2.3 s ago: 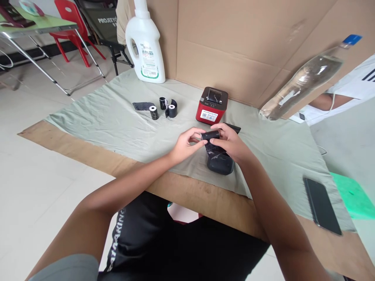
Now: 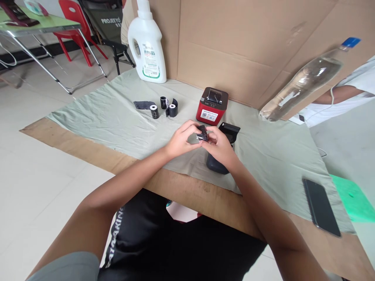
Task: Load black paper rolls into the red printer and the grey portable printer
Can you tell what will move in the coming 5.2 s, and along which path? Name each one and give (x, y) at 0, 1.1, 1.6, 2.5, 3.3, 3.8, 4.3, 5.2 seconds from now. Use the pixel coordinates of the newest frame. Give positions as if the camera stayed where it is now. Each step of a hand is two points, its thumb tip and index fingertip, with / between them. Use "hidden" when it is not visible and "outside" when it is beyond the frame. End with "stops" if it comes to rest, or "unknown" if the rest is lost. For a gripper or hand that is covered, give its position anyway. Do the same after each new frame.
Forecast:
black paper roll: (202, 133) (162, 115) stops
black paper roll: (173, 110) (173, 110) (173, 110) (173, 110) (214, 128) (227, 141) (224, 144) (226, 148)
left hand: (204, 144)/(200, 136) (164, 120)/(161, 115) (163, 121)/(160, 118) (165, 109)/(159, 104) (215, 137)/(210, 129) (221, 152)/(219, 146) (223, 165)/(223, 164) (223, 155)/(220, 155)
right hand: (201, 142)/(202, 132) (179, 167)/(176, 151) (180, 167)/(176, 152) (179, 167)/(176, 151) (248, 116)/(240, 117) (229, 149)/(227, 148) (226, 146)/(224, 147) (239, 128)/(234, 125)

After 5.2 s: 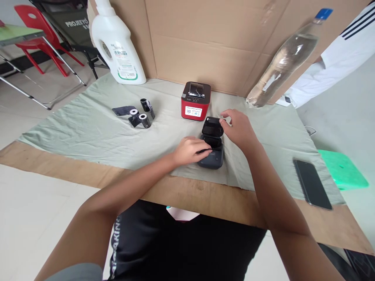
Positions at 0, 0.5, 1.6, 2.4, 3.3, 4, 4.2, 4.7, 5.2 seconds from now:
grey portable printer: (212, 151) (213, 152) (210, 150) (210, 153) (232, 115) (225, 106) stops
red printer: (196, 101) (196, 101) (196, 101) (196, 101) (196, 101) (196, 101) (196, 100) (203, 118) (205, 133)
left hand: (211, 150)/(209, 151) (210, 159)/(210, 155) (206, 143)/(209, 134) (207, 151)/(210, 134) (211, 160)/(215, 146) (198, 128)/(199, 112) (186, 108)/(181, 93) (191, 139)/(186, 112) (191, 156)/(188, 126)
right hand: (223, 120)/(219, 118) (217, 144)/(214, 139) (216, 148)/(213, 138) (207, 171)/(219, 157) (222, 126)/(237, 123) (218, 116)/(230, 110) (198, 117)/(211, 103) (200, 134)/(219, 110) (201, 150)/(219, 131)

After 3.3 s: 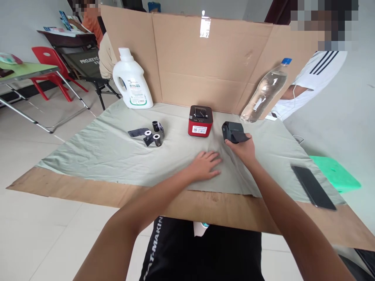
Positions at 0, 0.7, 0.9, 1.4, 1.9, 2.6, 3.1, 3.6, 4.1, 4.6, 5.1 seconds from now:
grey portable printer: (233, 132) (226, 124) stops
red printer: (200, 121) (200, 121) (200, 121) (211, 136) (214, 148) stops
left hand: (220, 173)/(222, 159) (207, 144)/(205, 131) (193, 128)/(187, 116) (202, 154)/(196, 131) (203, 169)/(199, 143) (201, 161)/(207, 149) (195, 150)/(202, 150) (194, 151)/(203, 149) (210, 161)/(212, 144) (210, 166)/(216, 151) (210, 165)/(216, 152)
right hand: (226, 141)/(238, 138) (220, 132)/(229, 127) (204, 134)/(213, 122) (209, 150)/(223, 129) (212, 163)/(226, 146) (215, 161)/(223, 148) (215, 160)/(222, 149) (215, 159)/(222, 148) (219, 158)/(222, 147) (222, 158)/(225, 141) (222, 160)/(221, 147)

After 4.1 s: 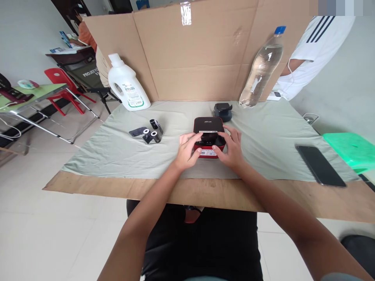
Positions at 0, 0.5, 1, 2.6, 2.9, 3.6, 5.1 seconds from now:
black paper roll: hidden hidden hidden (183, 121) (181, 127) (187, 126) (186, 134)
left hand: (202, 149)/(203, 133) (202, 153)/(206, 138) (203, 153)/(207, 140) (188, 124)/(185, 122) (178, 125)/(182, 124) (187, 132)/(184, 124) (186, 138)/(187, 126)
right hand: (213, 146)/(215, 135) (216, 146)/(216, 128) (216, 147)/(213, 135) (228, 137)/(224, 131) (223, 134)/(219, 133) (189, 128)/(185, 124) (191, 129)/(188, 129)

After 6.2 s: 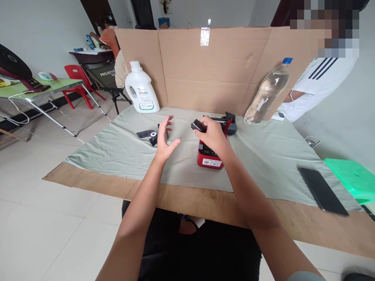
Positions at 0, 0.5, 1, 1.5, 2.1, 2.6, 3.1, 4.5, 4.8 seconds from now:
black paper roll: (199, 126) (192, 131) (192, 141) (191, 139) (192, 142) (193, 141) (192, 136) (194, 139) (191, 135)
left hand: (185, 140)/(173, 116) (190, 140)/(187, 126) (193, 149)/(194, 134) (190, 146)/(191, 133) (189, 147)/(193, 134) (196, 149)/(194, 133) (196, 146)/(189, 127) (198, 149)/(195, 133) (197, 145)/(194, 129)
right hand: (196, 132)/(198, 129) (194, 136)/(188, 129) (197, 143)/(189, 140) (200, 138)/(200, 140) (199, 140)/(201, 143) (202, 138)/(203, 141) (194, 135)/(193, 138) (198, 136)/(201, 140) (194, 133)/(192, 136)

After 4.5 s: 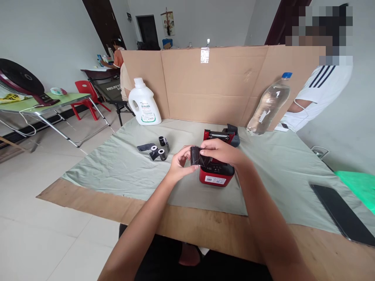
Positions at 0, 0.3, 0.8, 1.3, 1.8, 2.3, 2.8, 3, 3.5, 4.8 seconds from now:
black paper roll: (162, 155) (162, 155) (162, 155) (162, 155) (162, 155) (162, 155) (162, 155) (162, 155) hidden (163, 147)
black paper roll: (196, 155) (193, 151) (195, 151) (190, 148) (192, 151) (188, 149) (193, 151) (191, 152) (172, 147) (179, 152)
left hand: (199, 166)/(196, 148) (198, 162)/(195, 144) (198, 159)/(197, 148) (193, 153)/(192, 145) (189, 151)/(192, 145) (191, 154)/(193, 145) (196, 158)/(193, 143) (195, 157)/(192, 147) (176, 150)/(174, 145) (167, 148)/(164, 141)
right hand: (199, 153)/(203, 156) (195, 149)/(193, 152) (197, 150)/(193, 148) (194, 150)/(190, 146) (194, 149)/(193, 145) (188, 151)/(191, 152) (188, 154)/(194, 152) (186, 155)/(191, 150) (158, 196)/(157, 197) (163, 184)/(163, 181)

